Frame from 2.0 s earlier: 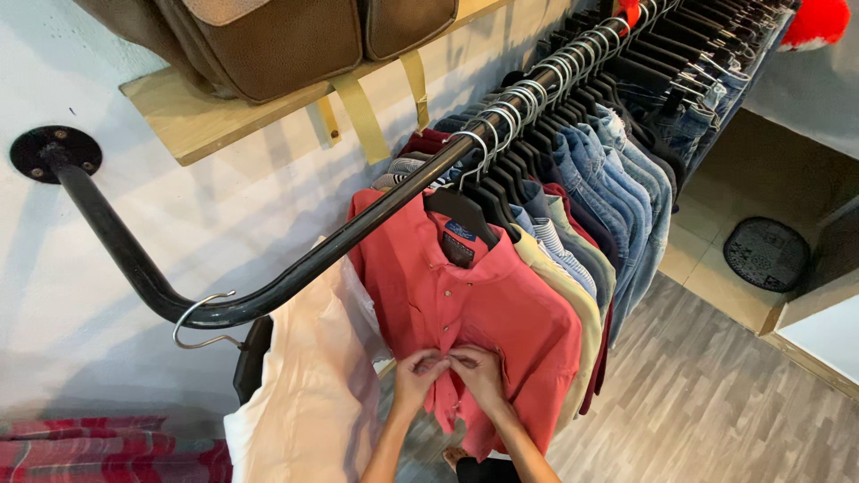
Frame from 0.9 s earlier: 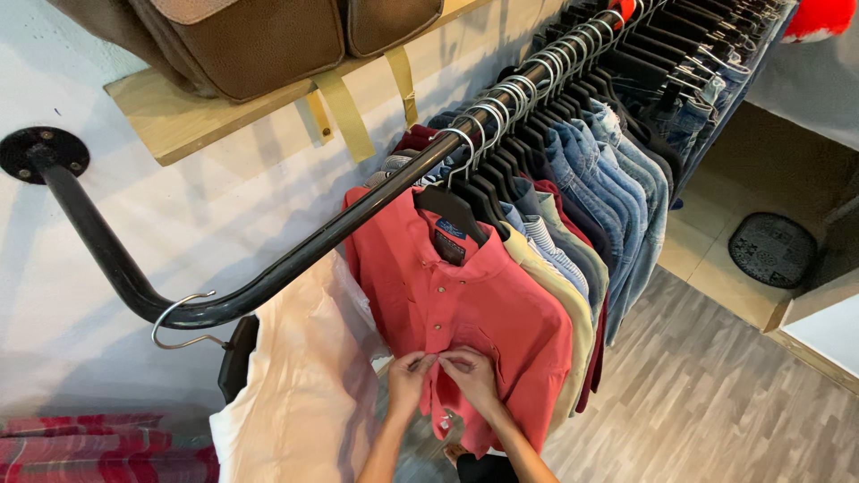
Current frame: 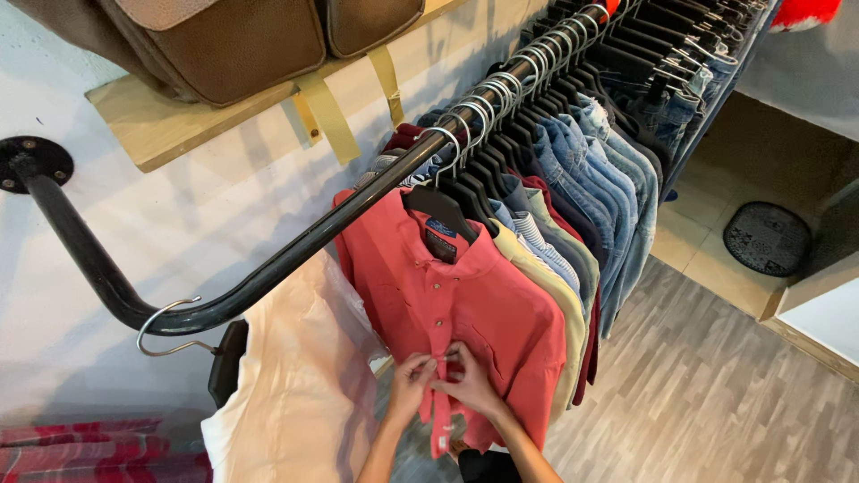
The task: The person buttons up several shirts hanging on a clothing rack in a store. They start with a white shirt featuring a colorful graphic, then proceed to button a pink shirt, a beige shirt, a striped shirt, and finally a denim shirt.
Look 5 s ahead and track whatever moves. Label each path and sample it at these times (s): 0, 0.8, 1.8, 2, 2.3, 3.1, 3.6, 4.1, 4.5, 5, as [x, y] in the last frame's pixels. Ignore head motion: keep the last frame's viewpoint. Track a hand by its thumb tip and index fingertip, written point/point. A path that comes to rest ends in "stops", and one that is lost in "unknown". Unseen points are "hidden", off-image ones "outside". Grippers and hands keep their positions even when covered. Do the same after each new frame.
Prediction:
left hand: [435, 361]/[440, 361] [427, 390]/[426, 389] [430, 388]/[432, 386] [430, 394]/[435, 385] [436, 388]/[434, 383] [426, 388]/[430, 390] [426, 404]/[432, 391] [421, 415]/[414, 413] [423, 436]/[422, 433] [425, 450]/[423, 450]
right hand: [435, 374]/[445, 359] [439, 388]/[440, 383] [440, 388]/[439, 381] [441, 388]/[441, 380] [437, 388]/[437, 378] [435, 394]/[433, 388] [434, 409]/[436, 390] [445, 421]/[439, 414] [439, 440]/[436, 435] [437, 451]/[434, 444]

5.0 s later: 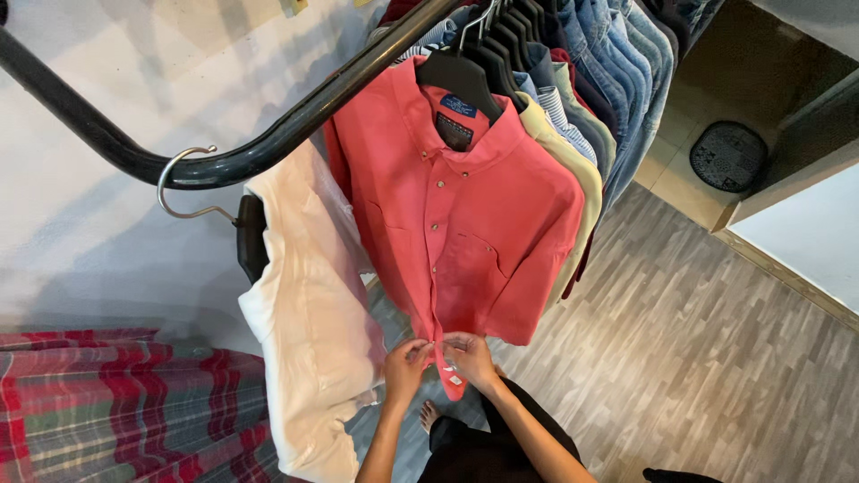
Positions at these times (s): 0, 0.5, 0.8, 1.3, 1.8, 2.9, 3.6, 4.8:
left hand: [431, 345]/[429, 345] [429, 345]/[431, 344] [434, 347]/[433, 344] [430, 342]/[434, 347] [438, 340]/[443, 342] [441, 367]/[443, 365] [432, 365]/[434, 365] [438, 366]/[440, 368]
right hand: [441, 346]/[437, 340] [438, 346]/[436, 339] [438, 347]/[435, 341] [440, 349]/[435, 346] [442, 357]/[447, 336] [452, 358]/[450, 361] stops

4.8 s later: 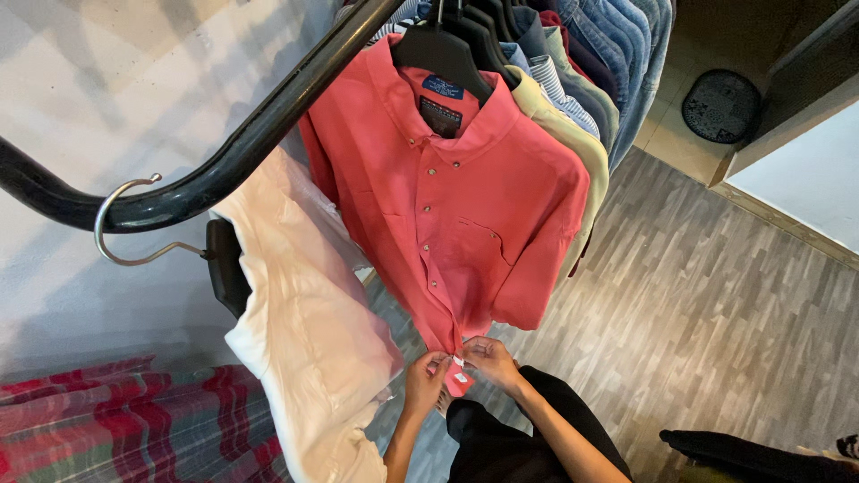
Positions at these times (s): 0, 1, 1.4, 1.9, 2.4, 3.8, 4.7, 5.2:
pink button-up shirt on hanger: [443, 199] [443, 200] [441, 219] [440, 237] [414, 246] [370, 290] [381, 294] [330, 244]
beige button-up shirt on hanger: [582, 146] [582, 146] [582, 146] [582, 146] [582, 146] [582, 146] [473, 194] [460, 195]
left hand: [448, 359]/[450, 361] [444, 354]/[447, 359] [427, 351]/[438, 348] [454, 352]/[430, 331] [324, 432]/[291, 425] [421, 351]/[380, 334] [445, 283]/[405, 267] [471, 157]/[464, 151]
right hand: [458, 350]/[460, 354] [452, 361]/[454, 354] [456, 345]/[454, 336] [510, 160]/[523, 123] [446, 209]/[432, 187] [405, 318]/[399, 302] [486, 207]/[463, 188] [485, 185]/[482, 152]

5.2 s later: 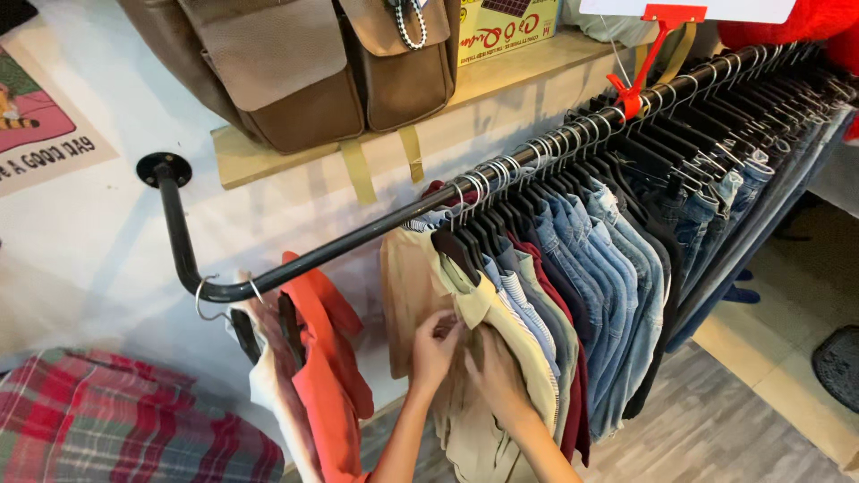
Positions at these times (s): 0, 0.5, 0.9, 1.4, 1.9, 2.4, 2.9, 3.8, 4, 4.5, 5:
beige button-up shirt on hanger: [463, 352] [433, 341] [453, 351] [449, 356] [455, 355] [456, 358] [451, 361] stops
left hand: [460, 323]/[458, 317] [387, 310]/[391, 310] [412, 239]/[411, 216] [406, 262]/[403, 247] [437, 316]/[441, 312] [442, 310]/[443, 307] [431, 312]/[429, 312] [421, 321]/[425, 322] stops
right hand: [466, 349]/[474, 323] [393, 317]/[402, 316] [435, 325]/[438, 321] [419, 315]/[419, 313] [453, 328]/[453, 318] [449, 328]/[448, 323] [444, 326]/[448, 316] [437, 332]/[436, 322] [436, 331]/[437, 322] [427, 331]/[428, 326] [430, 334]/[432, 337]

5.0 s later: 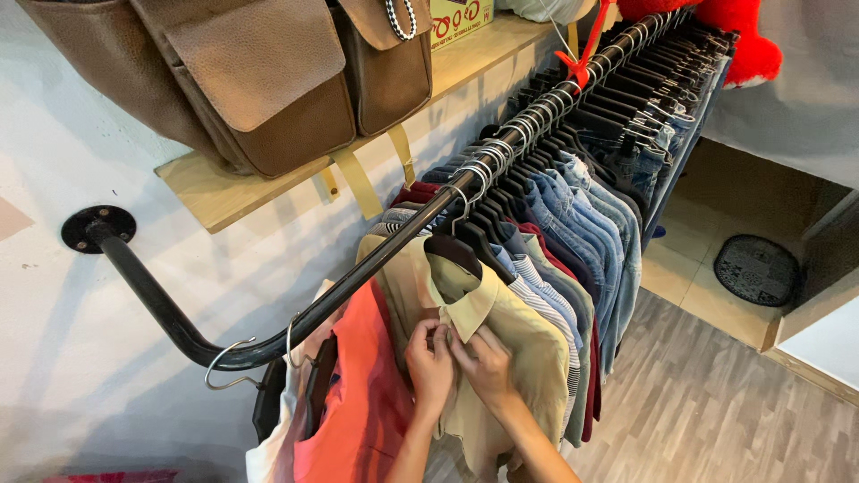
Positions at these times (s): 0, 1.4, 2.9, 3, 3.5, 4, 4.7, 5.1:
left hand: [439, 328]/[442, 327] [455, 314]/[452, 311] [443, 322]/[449, 327] [446, 324]/[452, 325] [455, 341]/[455, 339] [453, 345]/[454, 346] [443, 348]/[450, 350] [444, 349]/[450, 352]
right hand: [457, 335]/[459, 338] [466, 322]/[468, 320] [452, 346]/[458, 330] [449, 351]/[459, 335] [463, 345]/[463, 343] [466, 353]/[460, 341] [458, 354]/[455, 350] [458, 354]/[456, 350]

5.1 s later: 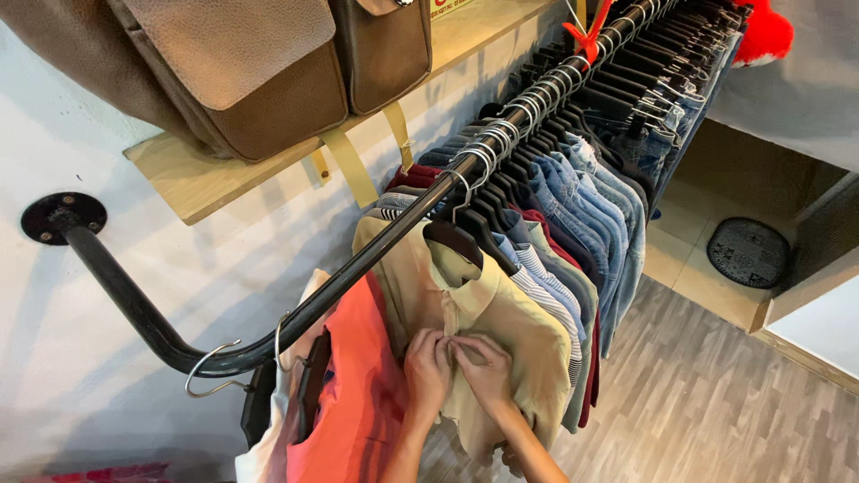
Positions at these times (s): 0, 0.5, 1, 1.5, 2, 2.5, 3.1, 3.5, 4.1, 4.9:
left hand: [440, 340]/[446, 342] [443, 344]/[446, 346] [450, 353]/[447, 350] [445, 352]/[447, 352] [447, 358]/[449, 355] [438, 362]/[442, 365] [444, 369]/[447, 373] [455, 392]/[445, 378] [442, 392]/[441, 384] [442, 392]/[440, 390]
right hand: [455, 345]/[453, 341] [453, 351]/[460, 342] [458, 353]/[456, 349] [460, 351]/[461, 350] [456, 359]/[455, 354] [449, 370]/[448, 366] [447, 386]/[455, 372] [453, 383]/[451, 377] [455, 383]/[456, 382] [455, 401]/[456, 383]

